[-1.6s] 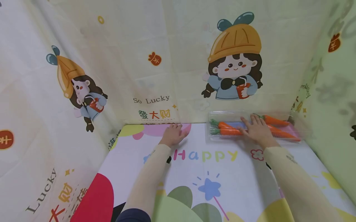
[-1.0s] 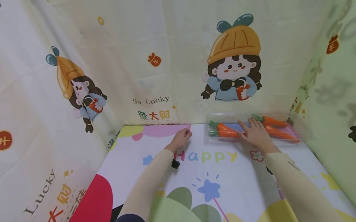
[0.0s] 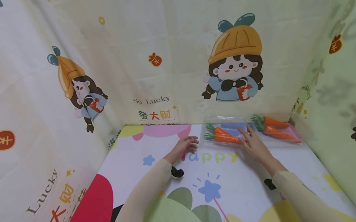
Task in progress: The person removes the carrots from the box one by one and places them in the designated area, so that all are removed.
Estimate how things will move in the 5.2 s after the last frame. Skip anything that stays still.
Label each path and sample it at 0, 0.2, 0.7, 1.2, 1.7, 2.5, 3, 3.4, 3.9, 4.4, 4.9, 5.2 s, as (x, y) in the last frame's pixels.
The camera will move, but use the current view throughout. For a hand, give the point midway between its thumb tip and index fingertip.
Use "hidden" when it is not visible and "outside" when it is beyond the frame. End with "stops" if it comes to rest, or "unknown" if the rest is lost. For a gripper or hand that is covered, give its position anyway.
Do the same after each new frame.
clear plastic clamshell box: (224, 131) (223, 132) (221, 135) (218, 137) (214, 145) (213, 154) stops
orange toy carrot with green top: (225, 139) (224, 140) (222, 142) (220, 146) (217, 156) (215, 159) stops
orange toy carrot with green top: (223, 133) (222, 134) (219, 136) (217, 139) (213, 149) (212, 154) stops
left hand: (196, 140) (195, 141) (193, 141) (189, 147) (187, 160) (183, 170) (187, 171) (186, 171) (185, 169) (186, 171) (187, 173) (186, 170)
right hand: (240, 135) (241, 135) (240, 136) (239, 139) (237, 146) (243, 163) (241, 170) (239, 172) (240, 172) (239, 176) stops

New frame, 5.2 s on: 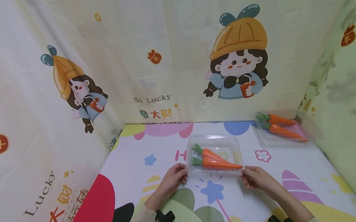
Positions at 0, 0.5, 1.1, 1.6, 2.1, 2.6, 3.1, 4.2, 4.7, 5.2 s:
left hand: (188, 171) (187, 165) (186, 162) (186, 152) (185, 138) (183, 127) (184, 122) (183, 123) (183, 126) (183, 127)
right hand: (242, 177) (244, 175) (242, 170) (238, 165) (238, 164) (237, 167) (238, 170) stops

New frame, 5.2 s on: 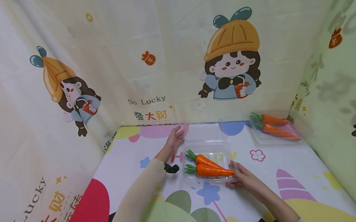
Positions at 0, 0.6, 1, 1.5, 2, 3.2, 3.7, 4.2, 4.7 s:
left hand: (179, 128) (179, 139) (177, 151) (181, 166) stops
right hand: (233, 170) (234, 166) (227, 167) (216, 168) (207, 172) (203, 173) (204, 170) (202, 166) (203, 160)

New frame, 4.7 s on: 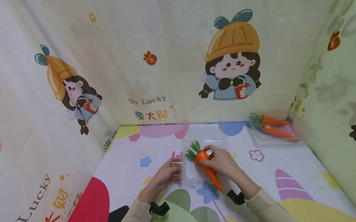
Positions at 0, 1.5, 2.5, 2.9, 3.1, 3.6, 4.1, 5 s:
orange toy carrot with green top: (208, 168) (217, 166) (230, 165) (237, 164) (238, 163) (244, 165) (246, 169) (244, 171)
right hand: (203, 159) (214, 157) (228, 155) (235, 155) (238, 154) (244, 156) (245, 160) (247, 159)

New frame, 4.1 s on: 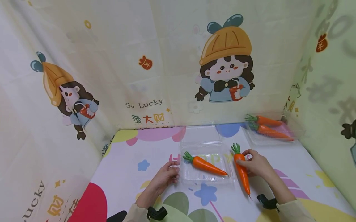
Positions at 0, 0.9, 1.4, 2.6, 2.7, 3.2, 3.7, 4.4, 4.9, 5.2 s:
right hand: (241, 161) (243, 160) (243, 156) (211, 157) (209, 160) (206, 165) stops

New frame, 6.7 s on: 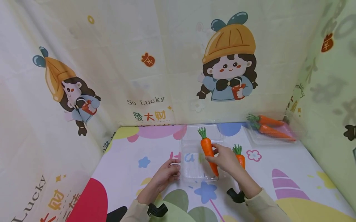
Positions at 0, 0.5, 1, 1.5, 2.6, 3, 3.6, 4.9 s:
orange toy carrot with green top: (210, 154) (214, 154) (221, 156) (233, 159) (253, 171) stops
right hand: (209, 153) (214, 150) (222, 152) (235, 152) (255, 162) (255, 164) (255, 163) (270, 141)

